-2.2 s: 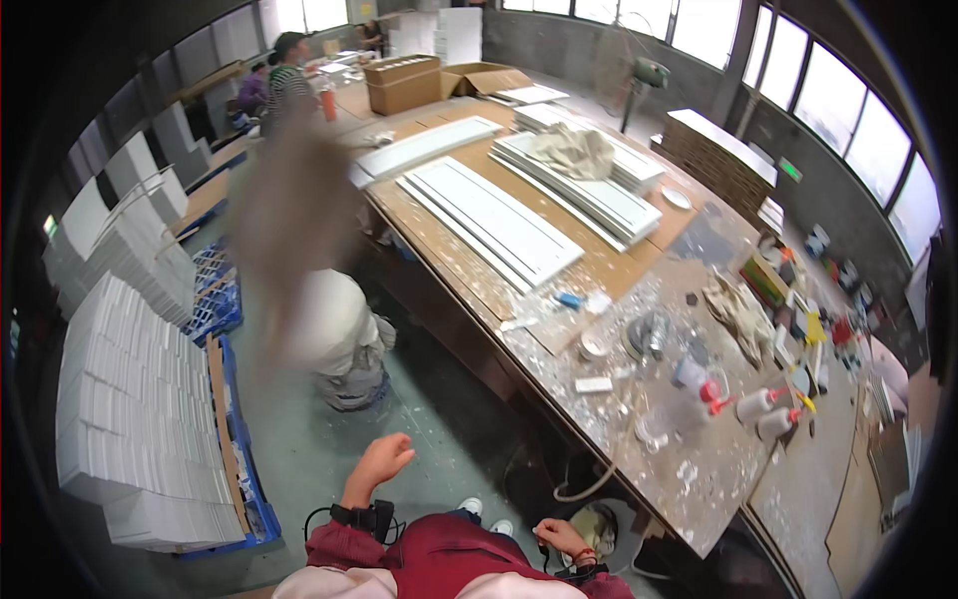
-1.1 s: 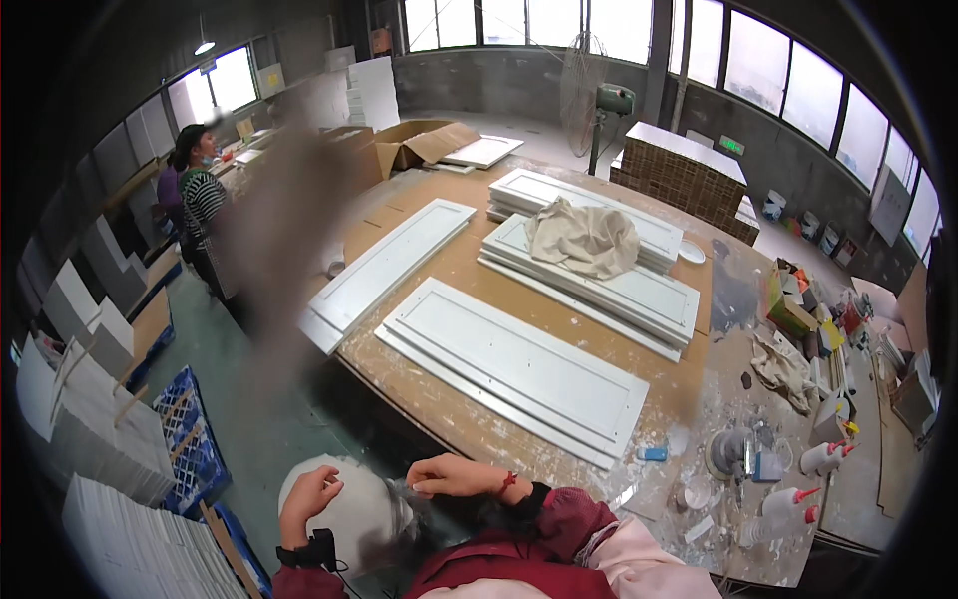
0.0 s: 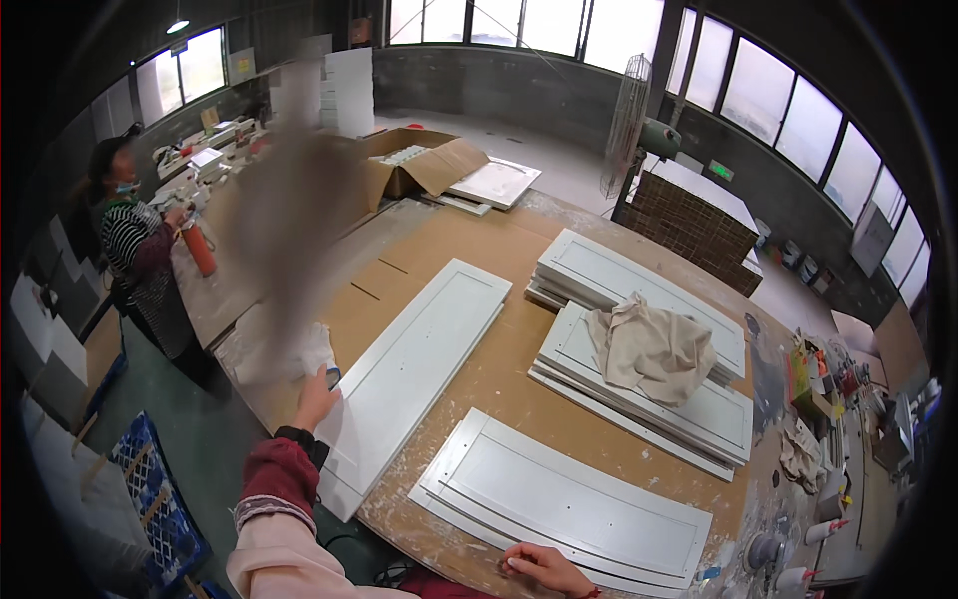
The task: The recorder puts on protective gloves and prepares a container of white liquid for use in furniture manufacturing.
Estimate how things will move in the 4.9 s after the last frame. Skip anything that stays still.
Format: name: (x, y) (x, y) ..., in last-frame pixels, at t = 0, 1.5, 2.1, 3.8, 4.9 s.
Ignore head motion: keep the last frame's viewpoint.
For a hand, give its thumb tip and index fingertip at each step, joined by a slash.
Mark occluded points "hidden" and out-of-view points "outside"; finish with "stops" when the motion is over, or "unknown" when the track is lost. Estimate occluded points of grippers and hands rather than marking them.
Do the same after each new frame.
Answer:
left hand: (334, 393)/(319, 365) (505, 509)/(509, 499) (524, 525)/(526, 522) (569, 533)/(573, 527) (424, 451)/(424, 446)
right hand: (507, 559)/(500, 560) (501, 509)/(497, 497) (538, 496)/(536, 476) (583, 434)/(561, 413) (587, 511)/(567, 509)

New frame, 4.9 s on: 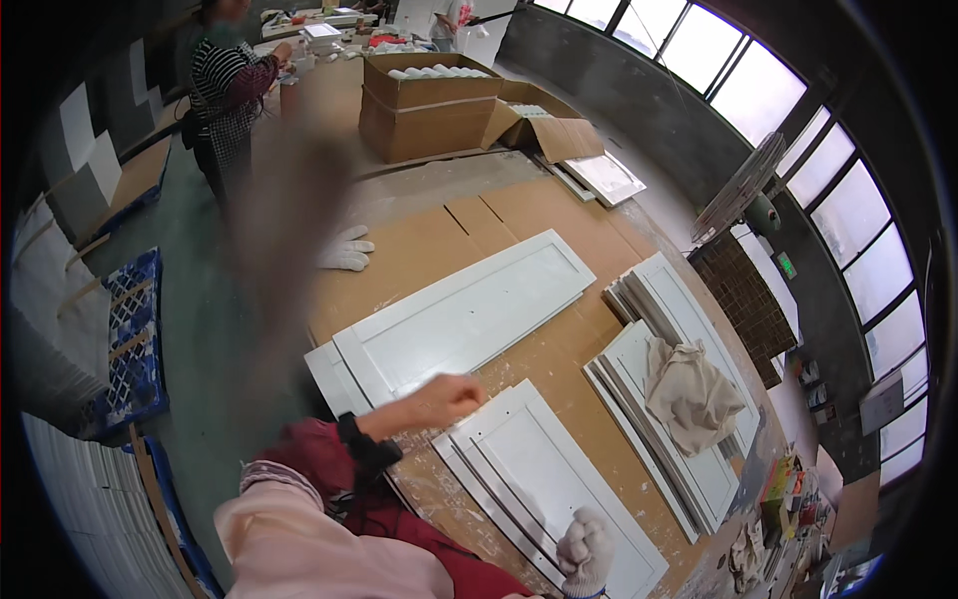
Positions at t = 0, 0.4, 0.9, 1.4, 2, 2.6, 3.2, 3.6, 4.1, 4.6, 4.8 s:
left hand: (466, 406)/(467, 402) (299, 266)/(284, 263) (292, 261)/(286, 259) (444, 505)/(485, 482) (538, 582)/(552, 572) (596, 554)/(603, 586) (618, 567)/(646, 594) (614, 571)/(645, 592) (592, 567)/(606, 528) (590, 597)/(602, 564) (588, 558)/(609, 562)
right hand: (594, 521)/(574, 512) (533, 556)/(517, 555) (518, 536)/(493, 555) (474, 526)/(488, 495) (556, 588)/(581, 576) outside outside outside outside outside outside

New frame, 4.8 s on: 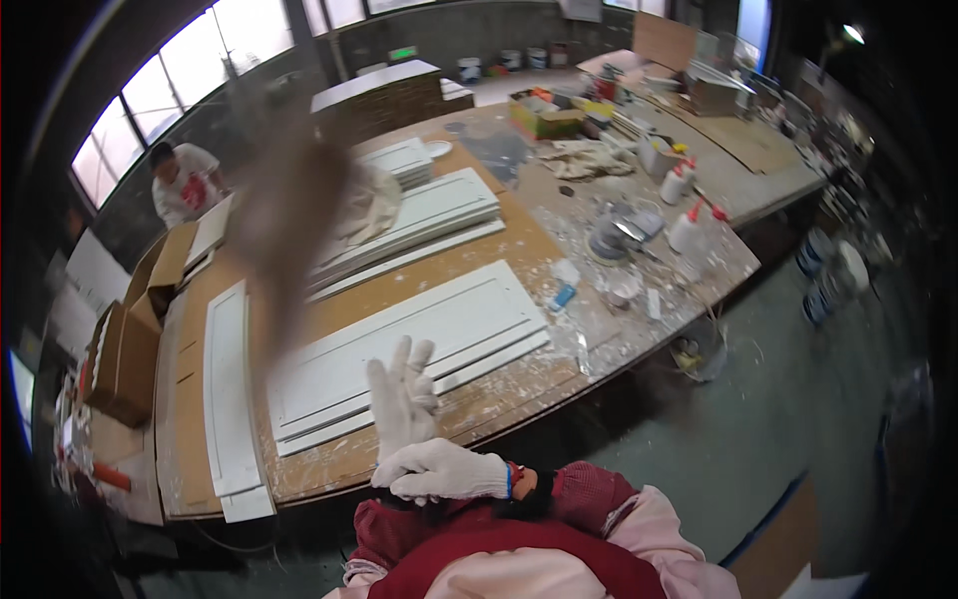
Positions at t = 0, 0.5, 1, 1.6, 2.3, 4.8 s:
small round cup with white residue: (621, 289) (621, 289) (621, 289) (621, 289) (619, 293) (830, 224)
left hand: (371, 362)/(411, 337) (449, 356)/(507, 324) (531, 346)/(550, 321) (589, 401)/(561, 419) (622, 313)/(591, 272) (831, 238)/(819, 220)
right hand: (400, 483)/(385, 481) (499, 387)/(482, 377) (550, 394)/(527, 384) (596, 448)/(585, 448) (713, 441)/(701, 445) (843, 284)/(842, 287)

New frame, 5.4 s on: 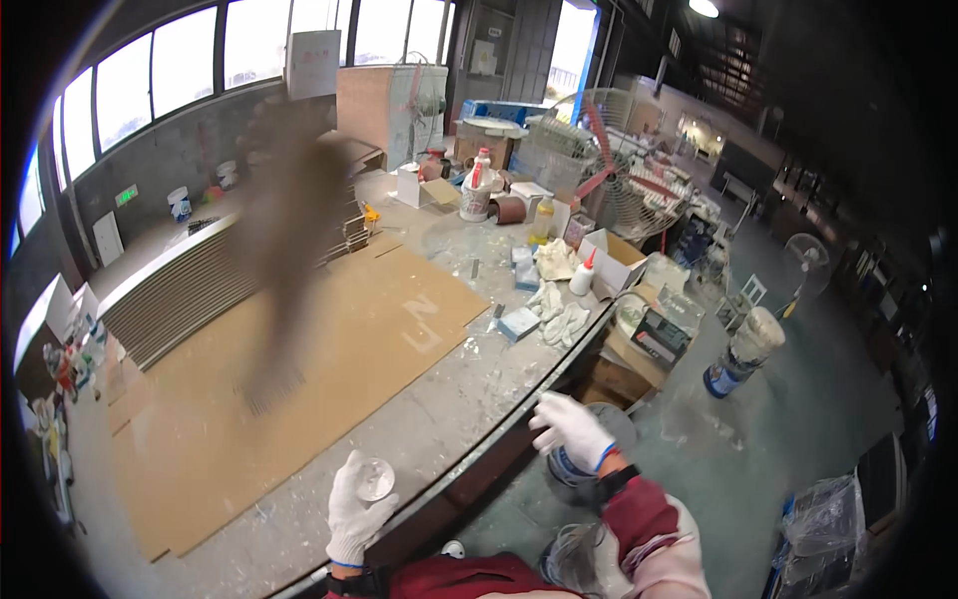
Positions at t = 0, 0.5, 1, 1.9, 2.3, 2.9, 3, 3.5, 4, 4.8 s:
small round cup with white residue: (373, 481) (382, 397) (400, 349) (397, 346) (398, 348) (397, 388) (395, 402) (396, 451) (387, 452) (391, 439)
large white bottle with red cap and handle: (477, 189) (477, 189) (480, 185) (476, 189) (473, 196) (536, 227) (528, 282) (601, 357) (574, 401) (594, 414)
left hand: (389, 502)/(352, 458) (390, 434)/(351, 406) (409, 393)/(365, 378) (409, 389)/(364, 379) (412, 389)/(370, 376) (413, 421)/(368, 402) (410, 435)/(363, 414) (412, 476)/(378, 445) (398, 478)/(354, 447) (378, 464)/(327, 451)
right hand: (541, 407)/(539, 398) (517, 221)/(521, 225) (469, 175)/(492, 170) (467, 169)/(473, 174) (479, 173)/(479, 175) (573, 205)/(570, 192) (568, 252)/(558, 242) (630, 338)/(624, 321) (582, 389)/(588, 387) (600, 399)/(600, 394)

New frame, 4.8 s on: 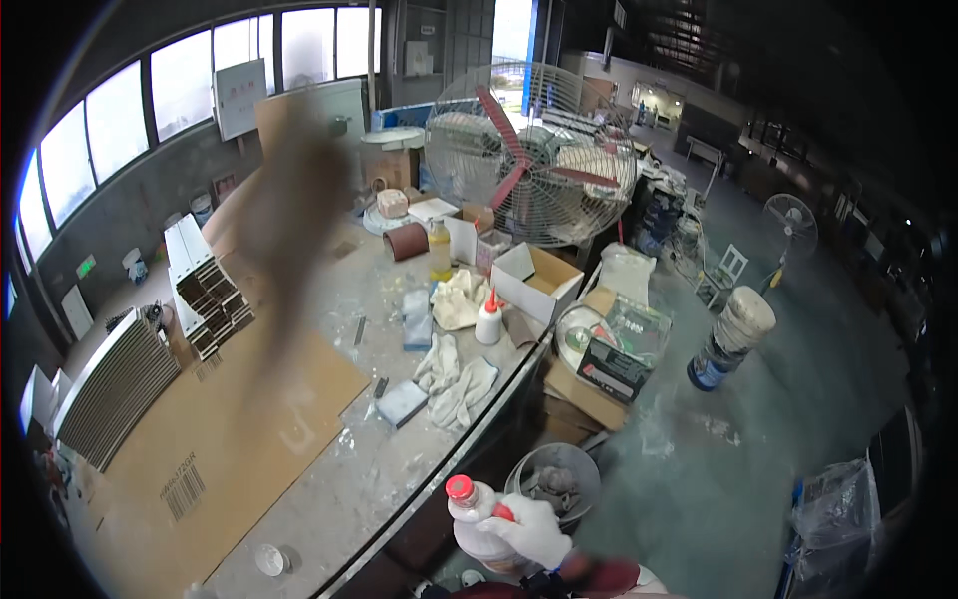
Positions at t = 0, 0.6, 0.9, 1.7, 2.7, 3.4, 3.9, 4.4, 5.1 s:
large white bottle with red cap and handle: (486, 529) (482, 538) (481, 546) (475, 548) (449, 559) (419, 567) (398, 578) (392, 591) (397, 594)
left hand: outside/(191, 588) (330, 584)/(334, 588) (341, 585)/outside (344, 576)/(331, 569) (358, 596)/(338, 580) outside outside outside outside
right hand: (478, 528)/(485, 512) (476, 532)/(484, 523) (469, 536)/(477, 531) (464, 542)/(475, 536) (438, 561)/(443, 546) (411, 563)/(417, 552) (400, 571)/(402, 559) (401, 585)/(395, 576) (395, 595)/(396, 584)

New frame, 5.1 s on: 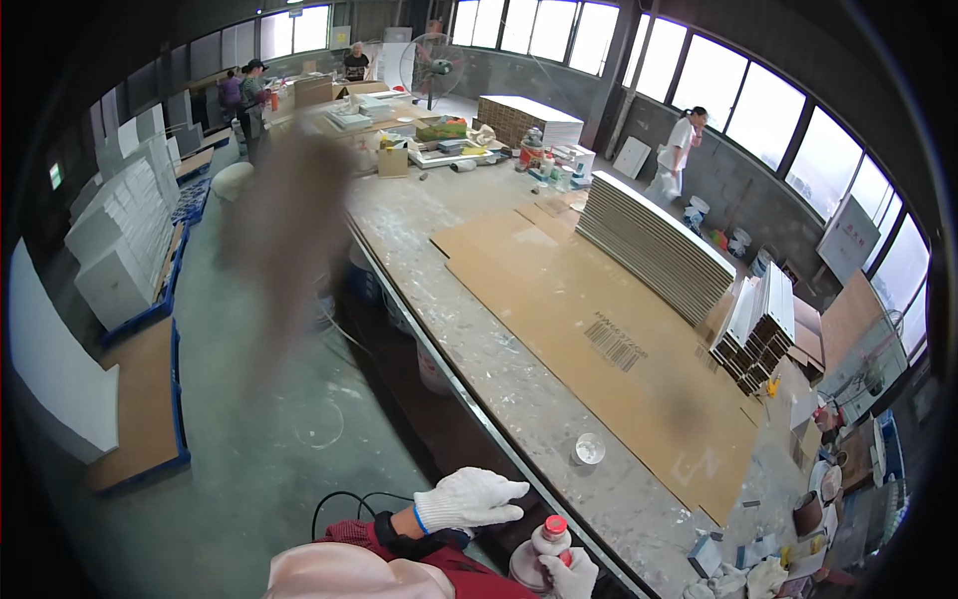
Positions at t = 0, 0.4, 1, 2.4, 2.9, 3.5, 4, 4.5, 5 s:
large white bottle with red cap and handle: (540, 559) (534, 552) (533, 557) (529, 551) (560, 572) (592, 572) (591, 550) (596, 558) (580, 586)
left hand: (516, 514)/(514, 492) (506, 509)/(505, 486) (512, 511)/(510, 489) (488, 498)/(494, 479) (522, 571)/(563, 541) (567, 587)/(596, 568) (590, 555)/(601, 542) (584, 569)/(614, 544) (599, 588)/(614, 573)
right hand: (542, 557)/(551, 559) (534, 555)/(543, 557) (535, 559)/(542, 557) (518, 552)/(529, 543) (565, 571)/(579, 557) (590, 594)/(615, 575) (579, 554)/(604, 538) (590, 567)/(619, 556) (594, 582)/(596, 584)

